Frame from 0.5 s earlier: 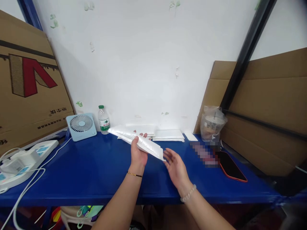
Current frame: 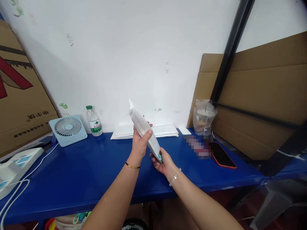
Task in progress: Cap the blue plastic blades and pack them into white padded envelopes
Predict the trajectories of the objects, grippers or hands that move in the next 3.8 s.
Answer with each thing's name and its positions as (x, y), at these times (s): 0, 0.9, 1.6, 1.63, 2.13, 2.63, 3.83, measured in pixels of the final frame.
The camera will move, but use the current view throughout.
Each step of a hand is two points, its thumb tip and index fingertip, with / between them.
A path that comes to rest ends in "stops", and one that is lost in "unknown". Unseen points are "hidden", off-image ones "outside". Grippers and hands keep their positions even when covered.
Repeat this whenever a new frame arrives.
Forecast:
white padded envelope: (144, 131) (113, 156) (109, 156) stops
bunch of blue plastic blades: (160, 157) (153, 156) (158, 160) stops
left hand: (152, 130)/(144, 119) (127, 157)/(129, 143) (152, 146)/(152, 148) (152, 146)/(151, 148) (154, 149)/(153, 148) (148, 149)/(146, 149) (153, 151)/(151, 151)
right hand: (157, 147)/(154, 150) (158, 146)/(162, 152) (161, 144)/(161, 146) (161, 143)/(161, 146) (166, 147)/(166, 145) (169, 143)/(171, 141) (167, 152)/(169, 151)

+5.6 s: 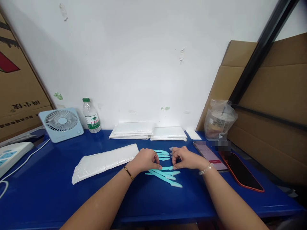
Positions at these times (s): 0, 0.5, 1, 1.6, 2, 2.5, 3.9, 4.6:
left hand: (162, 169)/(158, 166) (155, 158)/(154, 157) (163, 171)/(160, 168) (161, 173)/(159, 169) (161, 172)/(158, 168) (162, 175)/(160, 166) (155, 146)/(154, 150) (154, 146)/(154, 150)
right hand: (173, 171)/(175, 167) (177, 155)/(178, 154) (172, 171)/(174, 169) (173, 156)/(175, 158) (169, 172)/(170, 167) (175, 154)/(177, 155) (173, 142)/(171, 145) (170, 146)/(169, 144)

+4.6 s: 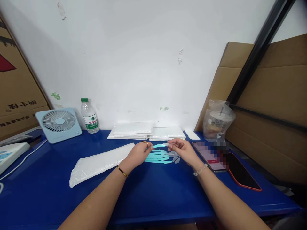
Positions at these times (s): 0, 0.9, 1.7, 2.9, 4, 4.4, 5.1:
blue plastic blade: hidden hidden hidden hidden hidden (161, 155) (159, 149)
clear plastic blade cap: hidden hidden hidden hidden hidden (172, 152) (170, 144)
left hand: (153, 146)/(153, 150) (148, 148)/(148, 146) (147, 148)/(147, 149) (155, 149)/(155, 143) (151, 157)/(151, 155) (150, 158)/(151, 161) (151, 150)/(152, 153)
right hand: (169, 146)/(168, 143) (175, 142)/(174, 141) (171, 147)/(171, 149) (169, 145)/(165, 140) (177, 148)/(173, 146) (174, 153)/(173, 153) (173, 144)/(172, 143)

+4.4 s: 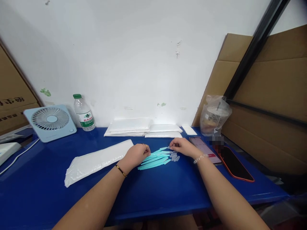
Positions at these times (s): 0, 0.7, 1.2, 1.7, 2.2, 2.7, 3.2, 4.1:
blue plastic blade: (157, 151) (155, 145) (156, 146) (156, 145) (157, 148) (155, 144) stops
clear plastic blade cap: (169, 148) (168, 140) (165, 142) (168, 142) (163, 146) hidden hidden hidden
left hand: (147, 154)/(149, 157) (148, 147)/(149, 149) (150, 147)/(150, 149) (150, 147)/(149, 150) (152, 147)/(152, 150) (152, 153)/(151, 152) (150, 150)/(150, 151) (153, 150)/(151, 151)
right hand: (171, 148)/(171, 149) (171, 140)/(169, 139) (168, 141)/(168, 143) (169, 142)/(168, 140) (164, 146)/(162, 144) (171, 153)/(171, 152) (170, 153)/(170, 152) (169, 149)/(169, 151)

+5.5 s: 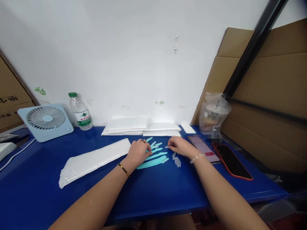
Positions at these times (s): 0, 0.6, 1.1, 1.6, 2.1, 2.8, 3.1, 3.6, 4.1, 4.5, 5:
blue plastic blade: (155, 151) (155, 142) (155, 143) (156, 146) (156, 146) hidden hidden hidden hidden hidden hidden
blue plastic blade: (155, 156) (155, 156) (155, 156) (155, 156) (157, 155) (156, 146) (156, 146) (156, 146) (157, 146) (155, 147) hidden
clear plastic blade cap: (167, 147) (167, 136) (165, 138) (160, 145) hidden hidden hidden hidden hidden hidden hidden
clear plastic blade cap: hidden (176, 151) (176, 151) (175, 150) (174, 149) (166, 141) (165, 142) (164, 142) (163, 144) hidden hidden
clear plastic blade cap: (174, 155) (174, 155) (174, 155) (174, 155) (174, 155) (174, 155) (174, 155) (174, 155) (174, 155) (172, 156) (167, 146)
left hand: (152, 152)/(150, 153) (151, 145)/(149, 147) (150, 146)/(149, 147) (152, 148)/(151, 149) (153, 157)/(151, 156) (150, 148)/(149, 150) (151, 148)/(149, 150) (151, 149)/(149, 150) (151, 149)/(149, 150) (152, 159)/(150, 154) (150, 158)/(149, 159)
right hand: (170, 147)/(169, 147) (170, 136)/(168, 134) (169, 137)/(168, 136) (161, 144)/(159, 143) (176, 150)/(176, 150) (168, 138)/(171, 139) (168, 139)/(169, 140) (169, 142)/(168, 142) (167, 144)/(166, 143) (174, 157)/(173, 155) (170, 146)/(168, 146)

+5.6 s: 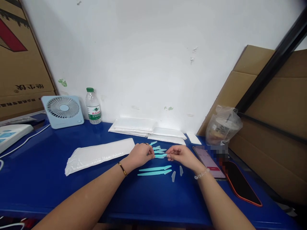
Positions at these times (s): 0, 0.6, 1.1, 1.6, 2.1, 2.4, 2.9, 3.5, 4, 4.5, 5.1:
bunch of blue plastic blades: hidden (157, 152) (157, 152) (157, 152) (157, 152) (157, 152) (157, 152) (157, 152) (162, 159) (160, 159) (154, 150)
blue plastic blade: (155, 169) (159, 165) (160, 161) (160, 161) (162, 160) (162, 160) (162, 160) (162, 160) hidden hidden hidden
blue plastic blade: (155, 173) (155, 173) (155, 173) (155, 173) (160, 167) (160, 167) (160, 164) (161, 165) hidden hidden hidden
clear plastic blade cap: (173, 176) (172, 166) (174, 161) (167, 161) hidden hidden hidden hidden hidden hidden hidden
clear plastic blade cap: (181, 171) (181, 171) (181, 171) (181, 171) (174, 166) (171, 166) (170, 164) (167, 166) hidden hidden hidden
left hand: (155, 155)/(153, 157) (157, 164)/(153, 165) (154, 161)/(152, 162) (155, 160)/(153, 157) (154, 167)/(154, 170) (154, 166)/(154, 169) (153, 164)/(153, 167) (158, 164)/(157, 167) (157, 164)/(157, 156) (157, 163)/(157, 157) (165, 161)/(158, 160)
right hand: (169, 155)/(167, 154) (174, 168)/(175, 167) (176, 160)/(176, 162) (178, 167)/(175, 161) (177, 167)/(177, 166) (175, 170)/(175, 169) (173, 168)/(174, 167) (170, 167)/(170, 167) (169, 164)/(162, 151) (167, 163)/(161, 156) (155, 137)/(153, 125)

